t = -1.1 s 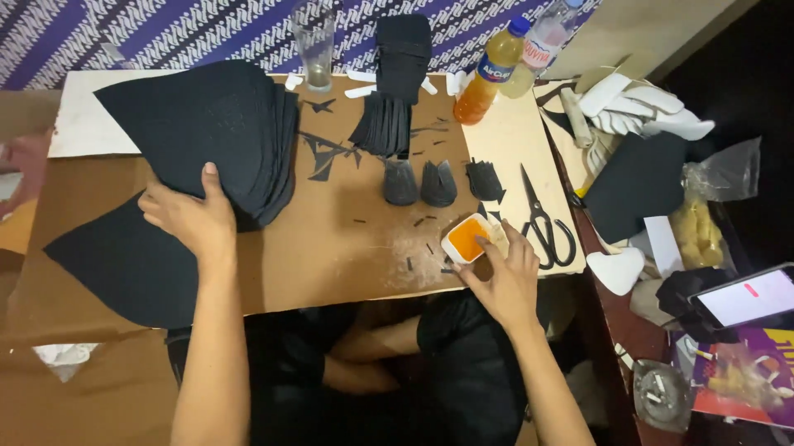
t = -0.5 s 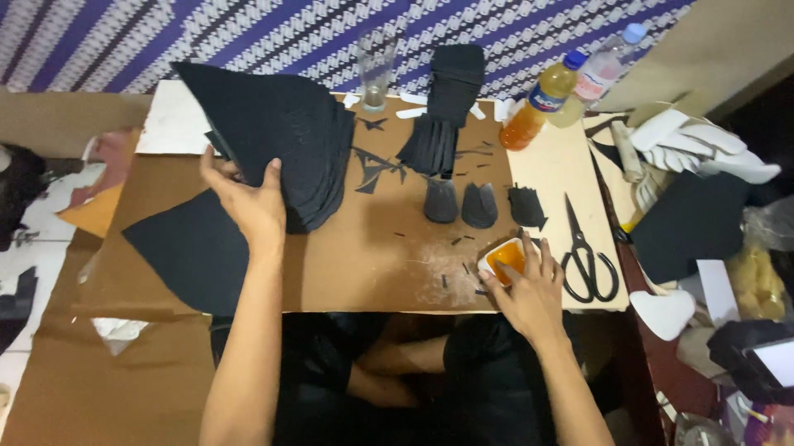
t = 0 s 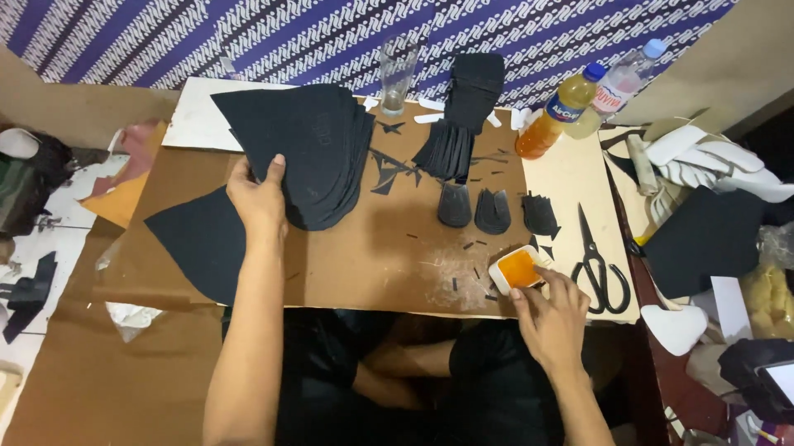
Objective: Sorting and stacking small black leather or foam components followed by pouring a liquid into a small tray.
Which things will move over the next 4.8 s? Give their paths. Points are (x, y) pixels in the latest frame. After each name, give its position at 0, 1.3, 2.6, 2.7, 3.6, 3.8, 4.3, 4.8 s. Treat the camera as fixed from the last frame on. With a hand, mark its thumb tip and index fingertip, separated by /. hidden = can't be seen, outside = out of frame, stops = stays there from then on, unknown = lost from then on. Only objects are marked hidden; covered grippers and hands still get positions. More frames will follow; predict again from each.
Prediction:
large black rounded triangular leather piece: (298, 140) (306, 138) (402, 268) (400, 268) (395, 266) (393, 269) (396, 253) (399, 260)
left hand: (279, 156)/(272, 147) (314, 167)/(230, 118) (360, 265)/(362, 255) (359, 266)/(358, 258) (347, 313)/(362, 270) (344, 312)/(357, 272) (370, 279)/(371, 243) (356, 315)/(377, 275)

